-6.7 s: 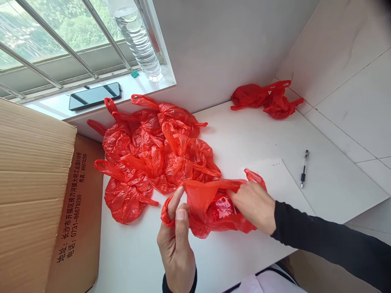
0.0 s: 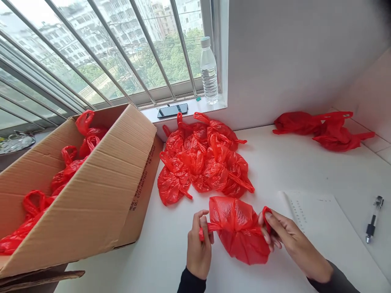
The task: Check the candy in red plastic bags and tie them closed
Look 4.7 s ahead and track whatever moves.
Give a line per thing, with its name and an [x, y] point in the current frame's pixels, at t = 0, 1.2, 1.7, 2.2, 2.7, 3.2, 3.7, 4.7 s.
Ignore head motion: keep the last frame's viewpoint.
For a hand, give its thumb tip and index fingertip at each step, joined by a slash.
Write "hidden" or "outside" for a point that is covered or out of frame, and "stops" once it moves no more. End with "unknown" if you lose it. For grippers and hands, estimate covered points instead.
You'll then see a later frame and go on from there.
red plastic candy bag: [238, 229] [219, 222] [207, 211] [171, 179] [175, 161] [175, 155] [174, 153] [178, 154]
red plastic candy bag: [297, 124] [297, 124] [297, 124] [297, 124] [297, 124] [297, 124] [290, 117] [286, 153]
left hand: [206, 217]/[212, 218] [217, 221]/[210, 210] [199, 217]/[196, 206] [164, 182]/[160, 175] [179, 171]/[170, 160] [178, 166]/[167, 159] [181, 167]/[168, 159] [184, 173]/[169, 164]
right hand: [267, 211]/[263, 228] [247, 244]/[234, 240] [246, 238]/[235, 231] [245, 235]/[236, 235] [243, 231]/[235, 236] [264, 175]/[257, 174] [293, 122]/[291, 123] [322, 157]/[306, 149]

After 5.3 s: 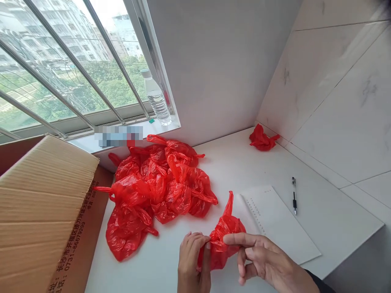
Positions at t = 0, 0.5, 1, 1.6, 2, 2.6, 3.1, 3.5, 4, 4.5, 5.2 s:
red plastic candy bag: [222, 241] [221, 245] [218, 245] [219, 249] [222, 256] [224, 254] [223, 251] [222, 250] [219, 252] [214, 255] [223, 254]
left hand: [206, 247]/[212, 242] [205, 253]/[209, 249] [206, 254]/[210, 259] [210, 256]/[212, 247] [220, 263]/[222, 259] [205, 258]/[208, 263] [208, 253]/[212, 254] [216, 255]/[215, 252] [198, 250]/[199, 251] [182, 266]/[181, 263] [194, 280]/[194, 278]
right hand: [247, 248]/[227, 241] [238, 240]/[237, 245] [238, 230]/[239, 239] [233, 241]/[231, 245] [232, 253]/[227, 249] [244, 239]/[242, 244] [244, 235]/[241, 239] [236, 242]/[234, 242] [235, 244]/[235, 241] [246, 241]/[245, 234] [254, 239]/[247, 234]

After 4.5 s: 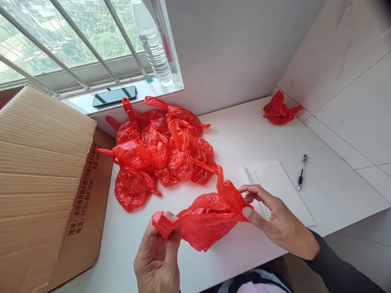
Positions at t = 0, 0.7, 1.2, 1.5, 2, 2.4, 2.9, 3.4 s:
red plastic candy bag: [209, 219] [219, 219] [220, 220] [219, 227] [219, 224] [222, 229] [222, 229] [219, 230]
left hand: [176, 225]/[176, 222] [188, 236]/[188, 234] unknown
right hand: [243, 208]/[242, 202] [252, 207]/[245, 202] [262, 218]/[265, 229] [277, 221]/[270, 204] [235, 229]/[226, 230] [238, 219]/[227, 209] [226, 222]/[223, 211] [239, 216]/[233, 220]

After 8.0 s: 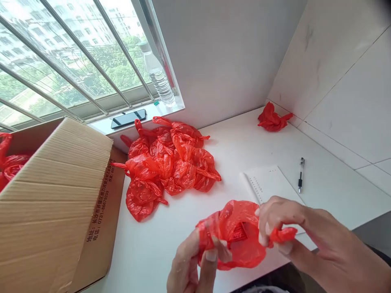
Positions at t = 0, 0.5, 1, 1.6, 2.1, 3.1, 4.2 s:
red plastic candy bag: [237, 234] [225, 230] [226, 230] [228, 231] [229, 235] [231, 229] [222, 228]
right hand: [274, 247]/[274, 254] [240, 250]/[230, 251] [233, 244]/[233, 246] [227, 209]/[217, 214] [226, 214]/[224, 219] [236, 198]/[238, 207] [239, 218]/[234, 209]

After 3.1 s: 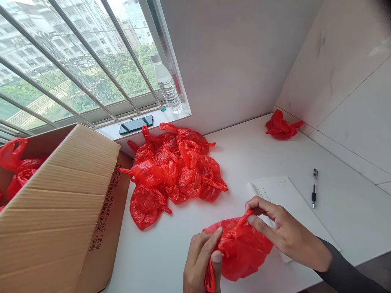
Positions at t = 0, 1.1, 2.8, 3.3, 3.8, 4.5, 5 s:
red plastic candy bag: [241, 247] [229, 243] [164, 166] stops
red plastic candy bag: [281, 127] [281, 127] hidden [260, 154] [240, 231] [235, 232] [232, 232]
left hand: [218, 255]/[221, 230] [199, 244]/[191, 232] [178, 194]/[174, 182] [196, 207]/[195, 198] [229, 230]/[235, 228] [205, 231]/[207, 226] [207, 242]/[205, 239]
right hand: [248, 214]/[250, 223] [249, 235]/[243, 224] unknown

